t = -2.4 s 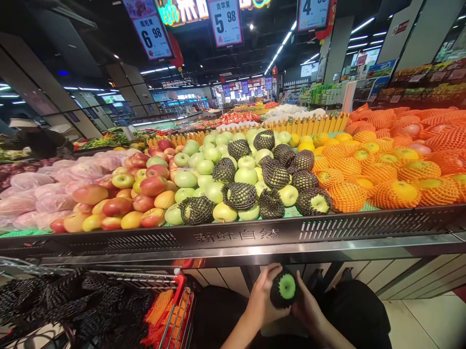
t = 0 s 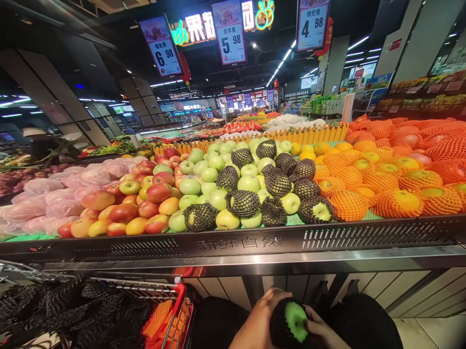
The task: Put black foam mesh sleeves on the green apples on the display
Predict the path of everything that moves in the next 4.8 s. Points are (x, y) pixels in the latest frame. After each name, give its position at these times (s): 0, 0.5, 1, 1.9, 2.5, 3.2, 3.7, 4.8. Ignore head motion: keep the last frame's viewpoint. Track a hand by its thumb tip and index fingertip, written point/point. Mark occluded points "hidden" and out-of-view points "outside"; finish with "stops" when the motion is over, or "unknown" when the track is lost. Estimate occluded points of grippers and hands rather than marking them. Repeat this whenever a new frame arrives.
green apple: (294, 320) (301, 309) (303, 301) (288, 312) (284, 303) (279, 311) (137, 242) (207, 185)
black foam mesh sleeve: (280, 326) (287, 303) (287, 297) (276, 310) (276, 317) (288, 297) (150, 230) (207, 185)
left hand: outside/(293, 297) (277, 300)/(277, 305) (288, 330)/(282, 312) (283, 337)/(279, 279) (287, 322)/(281, 279) (287, 335)/(280, 287) (168, 233)/(110, 235) (108, 277)/(100, 272)
right hand: (307, 323)/(295, 310) (310, 321)/(301, 308) (314, 312)/(302, 308) (297, 316)/(287, 303) (291, 309)/(280, 302) (294, 324)/(287, 296) (299, 310)/(292, 291) unknown

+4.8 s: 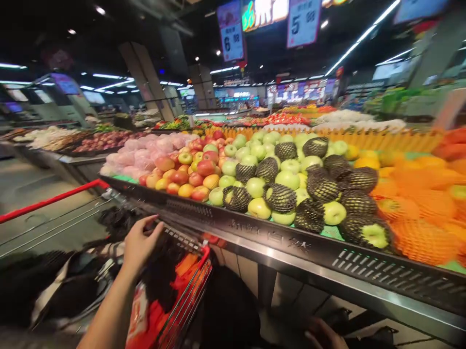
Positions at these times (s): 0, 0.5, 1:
left hand: (164, 223)/(159, 217) (142, 256)/(139, 259) (155, 251)/(151, 251)

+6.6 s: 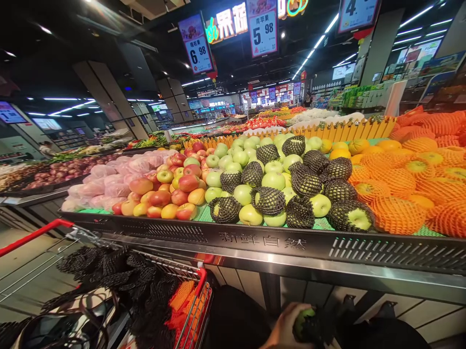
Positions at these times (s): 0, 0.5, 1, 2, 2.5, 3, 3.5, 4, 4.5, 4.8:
green apple: (305, 325) (277, 298) (297, 315) (302, 329) (308, 313) (310, 312) (313, 311) (305, 323) (305, 325) (246, 283)
black foam mesh sleeve: (315, 327) (285, 302) (288, 309) (295, 324) (311, 314) (310, 313) (295, 306) (295, 326) (296, 310) (259, 269)
left hand: outside/(313, 308) (277, 298)/(274, 285) (287, 320)/(293, 300) (297, 313)/(297, 313) (305, 320)/(298, 303) (309, 329)/(297, 322) (290, 299)/(284, 303) outside/(298, 291) outside/(297, 297) (262, 297)/(228, 266)

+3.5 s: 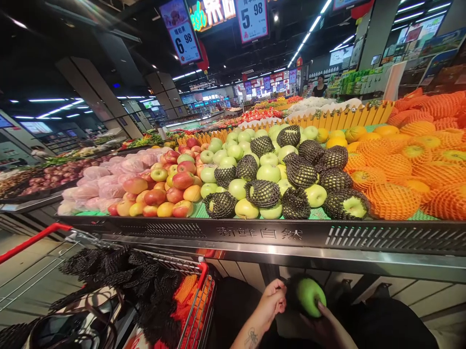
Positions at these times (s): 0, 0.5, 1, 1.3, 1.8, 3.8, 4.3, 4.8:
green apple: (310, 297) (303, 308) (303, 310) (244, 275) (193, 201) (195, 208) stops
black foam mesh sleeve: (293, 293) (293, 311) (294, 297) (256, 261) (197, 193) (193, 209) stops
left hand: (288, 287)/(283, 291) (306, 343)/(296, 280) (302, 334)/(294, 285) (260, 288)/(225, 260) (202, 210)/(184, 194) unknown
right hand: (316, 300)/(307, 297) (311, 314)/(305, 305) (310, 317)/(303, 299) (325, 296)/(297, 290) (318, 298)/(292, 292) (311, 302)/(293, 296) (309, 301)/(292, 298) (321, 304)/(307, 285)

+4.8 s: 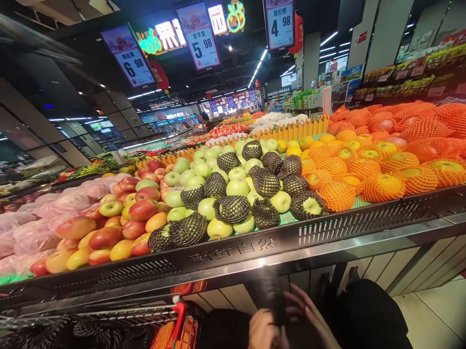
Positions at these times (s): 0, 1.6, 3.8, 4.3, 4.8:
black foam mesh sleeve: (274, 299) (289, 319) (297, 323) (297, 322) (304, 317)
green apple in black mesh sleeve: (232, 208) (232, 208) (170, 213) stops
left hand: (282, 324)/(284, 338) (288, 313)/(290, 305) (180, 213)/(156, 204) (202, 207)/(177, 195) (246, 196)/(230, 184)
right hand: (305, 306)/(291, 290) (300, 310)/(285, 300) (301, 301)/(299, 296) (302, 300)/(298, 296) (311, 297)/(304, 293)

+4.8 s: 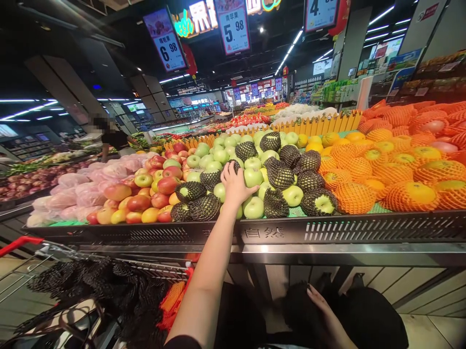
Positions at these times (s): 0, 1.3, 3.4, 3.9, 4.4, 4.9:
black foam mesh sleeve: (299, 304) (291, 330) (289, 309) (291, 315) (275, 310) (272, 299)
green apple: (253, 177) (299, 281) hidden hidden (282, 315) (271, 293)
left hand: (259, 186)/(245, 172) (309, 312)/(294, 267) unknown
right hand: (308, 289)/(302, 285) outside/(278, 331) (285, 281)/(290, 291) (286, 285)/(290, 294) (283, 285)/(284, 290) (285, 289)/(275, 283)

